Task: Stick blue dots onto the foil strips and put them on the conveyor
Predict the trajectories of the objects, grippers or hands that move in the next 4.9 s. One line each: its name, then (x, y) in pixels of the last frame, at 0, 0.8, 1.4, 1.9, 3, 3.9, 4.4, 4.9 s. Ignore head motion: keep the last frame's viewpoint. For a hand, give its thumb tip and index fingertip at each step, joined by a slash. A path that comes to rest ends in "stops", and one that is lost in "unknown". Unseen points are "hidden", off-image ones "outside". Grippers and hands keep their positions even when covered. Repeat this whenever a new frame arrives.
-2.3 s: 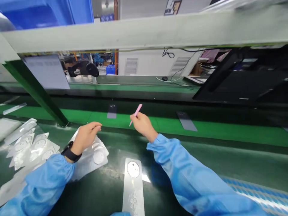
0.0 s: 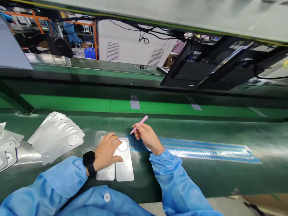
pink tweezers: (139, 125) (139, 130) (137, 129) (127, 132) (126, 133) (125, 132) (132, 130) (117, 153)
silver foil phone back plate: (124, 160) (112, 157) (111, 157) (110, 157) (110, 156) (112, 156) (111, 156) (109, 157)
left hand: (120, 159)/(120, 145) (109, 159)/(113, 146) (110, 159)/(114, 143) (110, 160)/(114, 143) (109, 159)/(114, 145) (107, 157)/(113, 147) (108, 158)/(115, 146) (112, 158)/(115, 143)
right hand: (134, 124)/(133, 128) (130, 131)/(133, 134) (130, 130)/(133, 135) (119, 133)/(121, 139) (120, 135)/(120, 138) (119, 135)/(119, 138) (125, 132)/(124, 135) (120, 151)/(115, 148)

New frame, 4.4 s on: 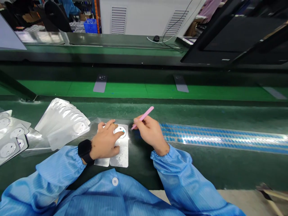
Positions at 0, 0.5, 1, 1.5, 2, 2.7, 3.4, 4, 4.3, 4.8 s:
pink tweezers: (143, 118) (125, 141) (127, 125) (135, 69) (139, 89) (144, 119) (137, 122) (134, 122) stops
silver foil phone back plate: (120, 146) (117, 148) (117, 150) (108, 84) stops
silver foil phone back plate: (100, 83) (100, 83) (100, 83) (86, 84) (86, 75) (120, 146) (121, 151) (120, 153) stops
blue dot sticker: (123, 133) (123, 133) (123, 133) (110, 77) stops
left hand: (116, 145)/(123, 134) (119, 146)/(123, 131) (121, 147)/(120, 126) (82, 81)/(81, 77) (87, 81)/(87, 77) (114, 150)/(118, 142) (121, 146)/(123, 132) (122, 148)/(124, 133) (122, 148)/(123, 134) (122, 147)/(123, 139)
right hand: (134, 120)/(133, 124) (128, 139)/(123, 136) (126, 134)/(125, 128) (127, 77)/(129, 76) unknown

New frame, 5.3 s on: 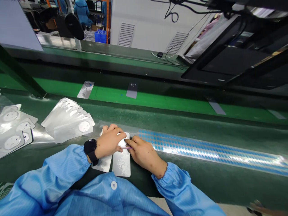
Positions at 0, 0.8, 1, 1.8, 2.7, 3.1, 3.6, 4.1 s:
pink tweezers: (128, 148) (133, 112) (123, 77) (113, 93) (153, 125) (148, 131) (147, 132) (146, 130)
silver foil phone back plate: (122, 155) (117, 132) (87, 87) stops
silver foil phone back plate: (132, 90) (132, 90) (132, 90) (112, 86) (128, 156) stops
blue dot sticker: (126, 132) (127, 119) (113, 86) (113, 86) hidden hidden hidden hidden
left hand: (122, 151)/(123, 139) (111, 124)/(110, 120) (95, 111)/(94, 112) (104, 114)/(103, 117) (123, 145)/(128, 132) (122, 147)/(128, 140) (123, 149)/(129, 141) (126, 153)/(129, 141)
right hand: (131, 147)/(124, 142) (125, 118)/(126, 115) (117, 84)/(122, 83) (114, 96)/(116, 94) (148, 124)/(145, 128) (138, 135)/(141, 136) (138, 135)/(140, 138) (136, 132)/(139, 137)

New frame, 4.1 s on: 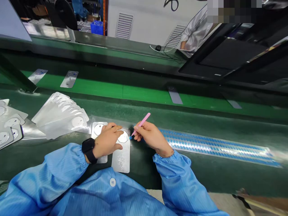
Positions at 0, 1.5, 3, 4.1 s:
pink tweezers: (141, 124) (134, 123) (128, 145) (147, 100)
silver foil phone back plate: (121, 151) (121, 151) (121, 152) (88, 81)
left hand: (121, 148)/(124, 135) (121, 148)/(124, 135) (121, 149)/(123, 135) (99, 143)/(104, 125)
right hand: (131, 126)/(134, 131) (126, 127)/(128, 131) (127, 144)/(125, 140) (140, 99)/(138, 103)

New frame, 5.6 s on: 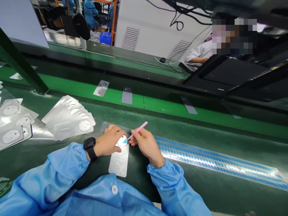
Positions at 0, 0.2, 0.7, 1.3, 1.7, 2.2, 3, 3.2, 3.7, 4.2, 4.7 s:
pink tweezers: (138, 130) (137, 129) (137, 130) (144, 130) (126, 148) (127, 145) (153, 102) (162, 130) (147, 130) (143, 127) (145, 127)
silver foil phone back plate: (120, 156) (119, 156) (119, 156) (118, 155) (119, 155) (120, 155) (122, 93) stops
silver foil phone back plate: (127, 95) (127, 95) (127, 95) (127, 95) (127, 95) (127, 95) (101, 83) (101, 83) (115, 94) (116, 144) (117, 149)
left hand: (119, 150)/(125, 136) (118, 151)/(125, 136) (119, 151)/(125, 137) (118, 150)/(123, 143) (120, 150)/(123, 138) (119, 151)/(123, 134) (103, 93)/(101, 87) (102, 91)/(102, 88) (97, 98)/(99, 92) (105, 142)/(108, 140) (114, 147)/(118, 134)
right hand: (129, 129)/(131, 135) (129, 129)/(130, 134) (129, 130)/(130, 134) (136, 132)/(134, 135) (127, 148)/(122, 143) (127, 146)/(124, 139) (143, 105)/(142, 107) (154, 125)/(148, 129) (136, 131)/(138, 133) (135, 127)/(136, 130) (135, 126)/(137, 132)

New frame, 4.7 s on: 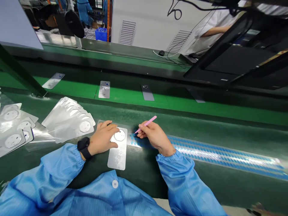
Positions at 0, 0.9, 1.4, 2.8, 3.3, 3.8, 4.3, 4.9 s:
pink tweezers: (145, 125) (136, 126) (135, 127) (122, 86) (117, 85) (154, 123) (143, 127) (142, 126)
silver foil phone back plate: (118, 149) (116, 149) (117, 149) (104, 99) (78, 83) stops
silver foil phone back plate: (147, 92) (147, 92) (147, 92) hidden (113, 81) (117, 138) (117, 150) (118, 152)
blue dot sticker: (133, 135) (124, 137) (124, 137) (115, 93) hidden hidden hidden hidden
left hand: (115, 146)/(119, 133) (117, 148)/(121, 136) (117, 147)/(122, 139) (103, 118)/(105, 115) (100, 114)/(100, 112) (115, 131)/(115, 113) (114, 142)/(120, 134) (118, 146)/(121, 137)
right hand: (135, 124)/(138, 130) (126, 127)/(128, 132) (126, 128)/(128, 131) (117, 94)/(117, 93) (120, 91)/(119, 91) (146, 122)/(142, 125) (135, 128)/(137, 130) (134, 126)/(136, 132)

